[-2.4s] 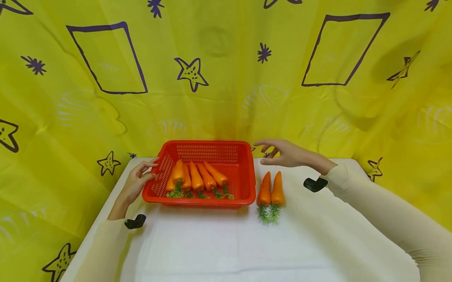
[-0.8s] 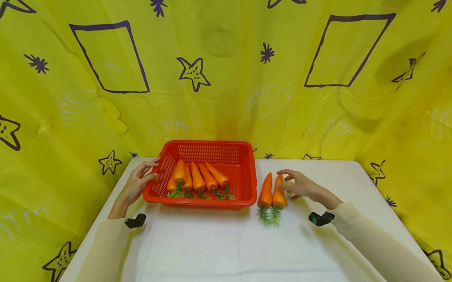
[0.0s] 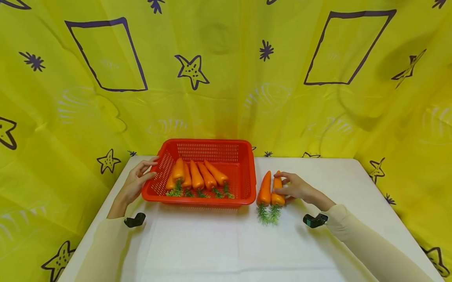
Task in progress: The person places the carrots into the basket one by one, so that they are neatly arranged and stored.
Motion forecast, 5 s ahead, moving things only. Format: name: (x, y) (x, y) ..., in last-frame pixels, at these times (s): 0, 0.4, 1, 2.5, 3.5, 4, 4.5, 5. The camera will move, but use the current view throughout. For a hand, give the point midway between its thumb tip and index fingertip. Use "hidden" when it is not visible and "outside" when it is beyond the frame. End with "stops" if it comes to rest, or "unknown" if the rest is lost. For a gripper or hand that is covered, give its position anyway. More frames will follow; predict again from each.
orange toy carrot with green leaves: (278, 191) (278, 191) (279, 191) (291, 160) (306, 122) (309, 116) (309, 109) (284, 113)
orange toy carrot with green leaves: (265, 190) (265, 190) (265, 190) (269, 189) (295, 200) (285, 185) (294, 208) (294, 208)
right hand: (278, 185) (277, 185) (277, 186) (292, 154) (308, 116) (311, 108) (312, 101) (285, 106)

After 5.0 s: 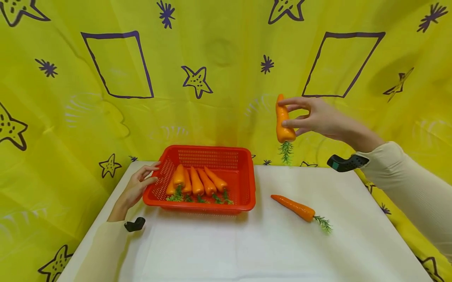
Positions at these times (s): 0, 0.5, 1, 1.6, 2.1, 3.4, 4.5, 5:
orange toy carrot with green leaves: (284, 121) (233, 130) (205, 148) (192, 170) (192, 177) stops
right hand: (284, 115) (233, 123) (204, 141) (191, 163) (188, 171) (194, 169) (259, 177) (282, 186)

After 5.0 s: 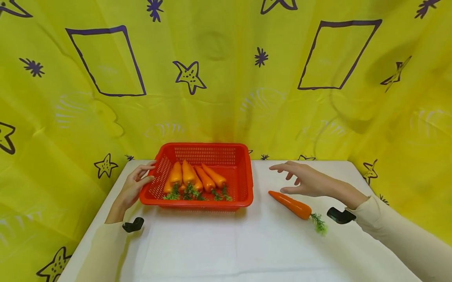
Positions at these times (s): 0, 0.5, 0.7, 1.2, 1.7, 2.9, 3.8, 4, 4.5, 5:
orange toy carrot with green leaves: (292, 205) (292, 205) (292, 205) (292, 204) (292, 204) (298, 186) (259, 155) (240, 153) (217, 161) (205, 170)
right hand: (279, 181) (289, 190) (290, 195) (291, 203) (291, 204) (297, 183) (259, 151) (240, 149) (215, 157) (202, 165)

